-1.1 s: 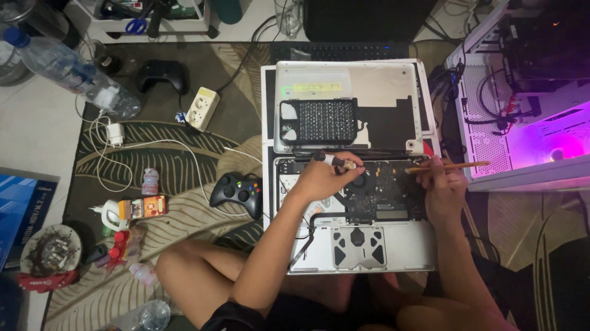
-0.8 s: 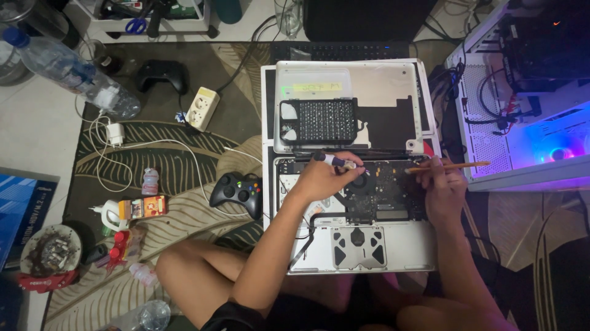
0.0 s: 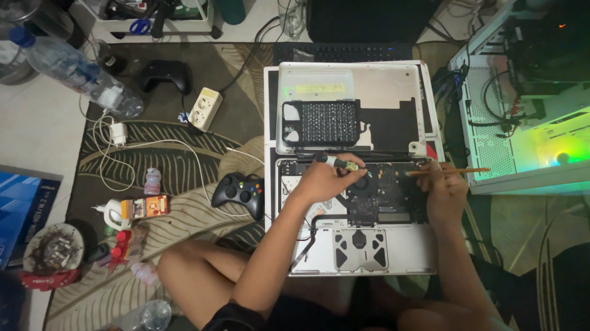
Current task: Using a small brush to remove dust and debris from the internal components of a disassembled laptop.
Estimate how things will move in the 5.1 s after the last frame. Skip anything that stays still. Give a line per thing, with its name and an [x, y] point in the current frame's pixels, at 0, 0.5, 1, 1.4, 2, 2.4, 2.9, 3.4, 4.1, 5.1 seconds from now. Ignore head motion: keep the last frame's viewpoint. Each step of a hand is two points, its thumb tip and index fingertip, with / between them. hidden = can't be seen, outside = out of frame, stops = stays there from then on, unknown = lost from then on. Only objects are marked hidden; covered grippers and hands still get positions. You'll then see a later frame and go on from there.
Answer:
small orange-handled brush: [449, 171] [467, 176] [452, 172] [454, 175] [456, 177] [459, 178] [459, 177] [458, 178] [452, 176] [450, 172]
right hand: [436, 161]/[422, 173] [465, 163]/[446, 169] [442, 164]/[427, 176] [443, 165]/[427, 175] [443, 166]/[427, 176] [447, 165]/[431, 177] [447, 164]/[430, 177] [446, 165]/[429, 177] [441, 164]/[426, 179] [439, 163]/[423, 176]

